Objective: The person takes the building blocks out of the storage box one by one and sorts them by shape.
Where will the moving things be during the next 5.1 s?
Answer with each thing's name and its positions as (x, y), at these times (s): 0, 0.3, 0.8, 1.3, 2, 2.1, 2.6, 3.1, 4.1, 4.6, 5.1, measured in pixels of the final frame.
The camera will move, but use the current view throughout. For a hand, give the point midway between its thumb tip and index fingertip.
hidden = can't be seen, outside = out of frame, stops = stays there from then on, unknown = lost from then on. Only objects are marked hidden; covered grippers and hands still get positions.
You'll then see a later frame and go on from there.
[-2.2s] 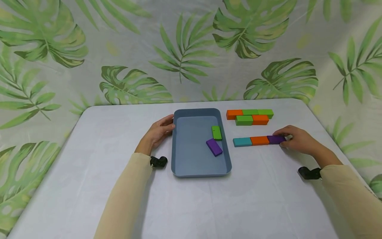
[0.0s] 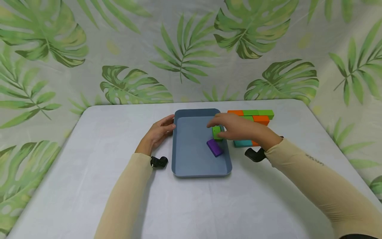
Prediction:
flat purple block: (215, 147) (215, 147) (213, 149) (206, 146) (208, 134) (211, 133) (237, 130) (256, 141) (257, 155) (255, 153) (254, 151)
right hand: (214, 132) (210, 140) (213, 145) (210, 144) (213, 136) (216, 134) (241, 131) (260, 143) (261, 155) (260, 153) (259, 152)

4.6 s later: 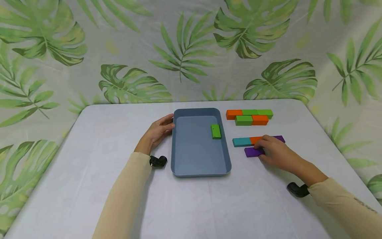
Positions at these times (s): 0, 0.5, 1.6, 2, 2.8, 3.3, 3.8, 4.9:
flat green block: (216, 131) (216, 131) (216, 131) (216, 131) (213, 135) (213, 134) (212, 133) (206, 137)
right hand: (259, 153) (258, 152) (255, 141) (231, 136) (214, 136) (215, 133) (211, 134) (210, 137)

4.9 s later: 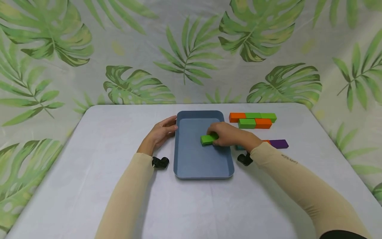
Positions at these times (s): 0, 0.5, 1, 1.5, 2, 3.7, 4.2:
flat green block: (209, 139) (214, 133) (264, 131) (292, 139) (287, 154) (275, 152) (274, 151)
right hand: (212, 139) (216, 134) (265, 133) (292, 142) (288, 155) (278, 155) (276, 150)

